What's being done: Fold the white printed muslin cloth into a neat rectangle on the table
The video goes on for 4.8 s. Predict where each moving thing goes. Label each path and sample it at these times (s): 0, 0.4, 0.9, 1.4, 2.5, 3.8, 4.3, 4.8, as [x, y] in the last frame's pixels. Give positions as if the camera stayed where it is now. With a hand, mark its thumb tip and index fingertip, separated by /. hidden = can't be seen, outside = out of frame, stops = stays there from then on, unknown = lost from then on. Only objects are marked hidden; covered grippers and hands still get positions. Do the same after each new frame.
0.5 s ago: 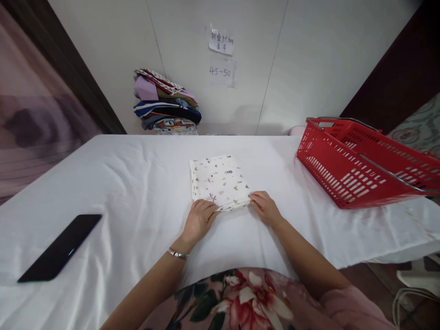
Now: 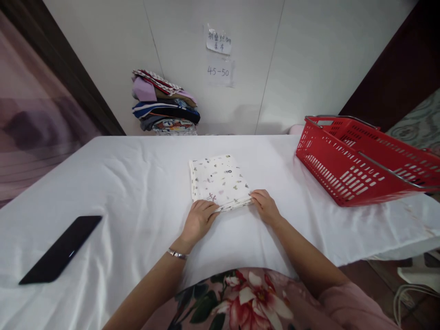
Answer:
left hand: [218, 213]/[220, 208] [217, 213]/[219, 209] [218, 213]/[220, 209] [218, 213]/[220, 210] [203, 207]/[205, 204] [193, 182]/[191, 179] [195, 175]/[192, 175] [197, 169]/[193, 172]
right hand: [254, 199]/[248, 196] [253, 203]/[248, 197] [252, 203]/[248, 194] [254, 201]/[248, 194] [252, 203]/[248, 193] [200, 225]/[197, 206] stops

